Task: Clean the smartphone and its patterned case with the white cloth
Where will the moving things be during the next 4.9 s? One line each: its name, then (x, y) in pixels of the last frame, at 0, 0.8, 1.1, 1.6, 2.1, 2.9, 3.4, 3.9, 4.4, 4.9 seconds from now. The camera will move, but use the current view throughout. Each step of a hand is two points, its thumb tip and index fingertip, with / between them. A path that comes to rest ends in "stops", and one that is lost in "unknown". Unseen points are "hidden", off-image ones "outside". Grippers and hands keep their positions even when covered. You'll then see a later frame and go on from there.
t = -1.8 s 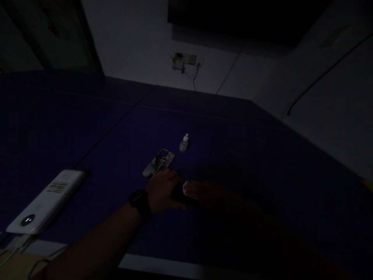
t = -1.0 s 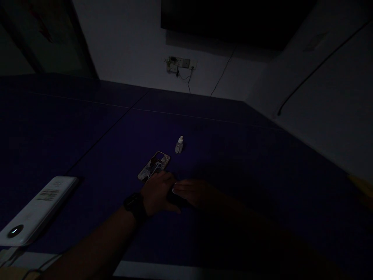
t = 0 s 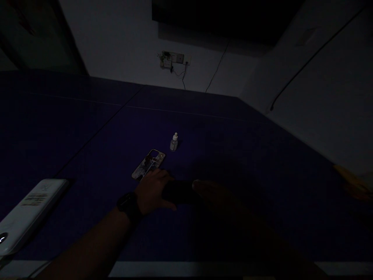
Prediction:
black smartphone: (181, 192) (182, 192) (176, 195) (185, 192) (174, 192) (188, 185) (180, 167) (184, 169) (180, 170) (180, 168)
white cloth: (195, 184) (205, 184) (170, 185) (209, 190) (182, 194) (209, 194) (201, 172) (205, 176) (192, 175) (184, 176)
left hand: (175, 213)/(176, 183) (175, 213)/(176, 183) (174, 212)/(174, 184) (174, 212)/(175, 183) (172, 210)/(175, 183) (183, 190)/(180, 170) (157, 150)/(174, 152) (171, 160)/(185, 162) stops
right hand: (204, 195)/(192, 188) (214, 194)/(201, 189) (178, 194)/(169, 190) (219, 203)/(205, 197) (191, 207)/(179, 206) (202, 209)/(197, 185) (189, 179)/(189, 164) (207, 185)/(202, 179) (197, 190)/(188, 184) (186, 193)/(177, 185)

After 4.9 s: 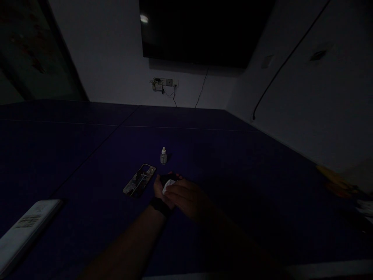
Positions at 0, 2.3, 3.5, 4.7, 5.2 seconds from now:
black smartphone: (168, 180) hidden hidden (173, 212) (175, 208)
white cloth: (168, 186) (171, 189) (169, 190) (172, 183) (169, 218)
right hand: (171, 201)/(162, 194) (175, 203)/(168, 199) (171, 206)/(164, 201) (177, 193)/(168, 189) (179, 228)/(169, 227)

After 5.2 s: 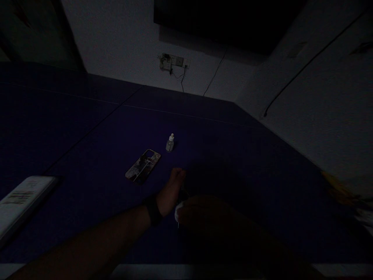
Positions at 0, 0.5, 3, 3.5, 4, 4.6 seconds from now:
black smartphone: (181, 199) (177, 204) hidden (180, 199) (176, 204) (178, 192)
white cloth: (178, 211) (183, 176) (180, 175) (172, 226) (179, 177) (210, 164)
right hand: (190, 223)/(177, 220) (191, 191)/(178, 188) (187, 186)/(177, 183) (179, 245)/(176, 245) (183, 183)/(174, 182) (217, 156)/(211, 155)

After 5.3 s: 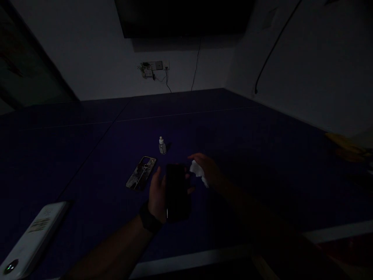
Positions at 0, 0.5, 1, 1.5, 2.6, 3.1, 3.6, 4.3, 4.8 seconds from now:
black smartphone: (177, 192) (181, 208) (179, 211) (178, 197) (178, 192) (183, 191) (182, 193) (183, 195) (184, 197)
white cloth: (199, 172) (189, 176) (182, 182) (210, 156) (183, 169) (191, 164) (183, 179) (189, 170) (186, 170)
left hand: (161, 166)/(181, 167) (165, 168)/(197, 182) (164, 169)/(195, 180) (165, 165)/(183, 167) (172, 166)/(182, 166) (192, 186)/(187, 171) (193, 192)/(187, 171) (193, 204)/(187, 169) (196, 209)/(190, 171)
right hand: (193, 158)/(187, 161) (180, 182)/(176, 182) (173, 186)/(178, 191) (202, 150)/(210, 146) (178, 178)/(176, 165) (187, 165)/(184, 159) (186, 180)/(176, 178) (190, 169)/(181, 168) (191, 169)/(182, 167)

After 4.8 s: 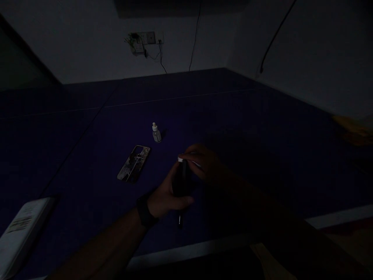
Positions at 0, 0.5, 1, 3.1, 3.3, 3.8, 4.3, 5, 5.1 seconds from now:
black smartphone: (181, 190) (177, 188) (175, 187) hidden (171, 182) (174, 189) (173, 188) (176, 189) (176, 190)
white cloth: (184, 159) (179, 177) (180, 170) (171, 199) (173, 216) (174, 172) (173, 182) (175, 165) (175, 163)
left hand: (194, 203)/(188, 160) (173, 164)/(176, 159) (173, 164)/(174, 159) unknown
right hand: (189, 158)/(178, 156) (184, 180)/(173, 178) (183, 172)/(170, 170) (180, 210)/(173, 209) (184, 229)/(180, 228) (181, 177)/(172, 177) (180, 185)/(173, 187) (180, 167)/(172, 167) (179, 162)/(172, 162)

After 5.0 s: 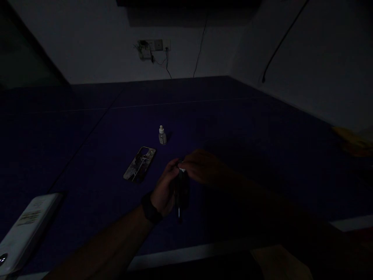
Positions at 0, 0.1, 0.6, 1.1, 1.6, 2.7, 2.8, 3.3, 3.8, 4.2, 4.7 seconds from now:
white cloth: (182, 167) (182, 165) (183, 184) (186, 166) (186, 170) (184, 162) (183, 163) (181, 217) (180, 202) (184, 224) (200, 177)
left hand: (180, 169)/(180, 161) (180, 168)/(180, 162) (181, 169)/(181, 162) (179, 169)/(182, 161) (179, 169)/(183, 163) (180, 169)/(181, 162) (180, 169)/(181, 162) (180, 167)/(179, 161) (179, 168)/(179, 162) (178, 166)/(177, 160) (188, 174)/(176, 157)
right hand: (187, 169)/(178, 169) (186, 164)/(178, 164) (190, 192)/(182, 192) (191, 165)/(183, 165) (182, 173)/(176, 169) (183, 163)/(180, 165) (183, 165)/(179, 167) (186, 222)/(186, 221) (184, 206)/(185, 207) (190, 230)/(184, 228) (196, 172)/(196, 173)

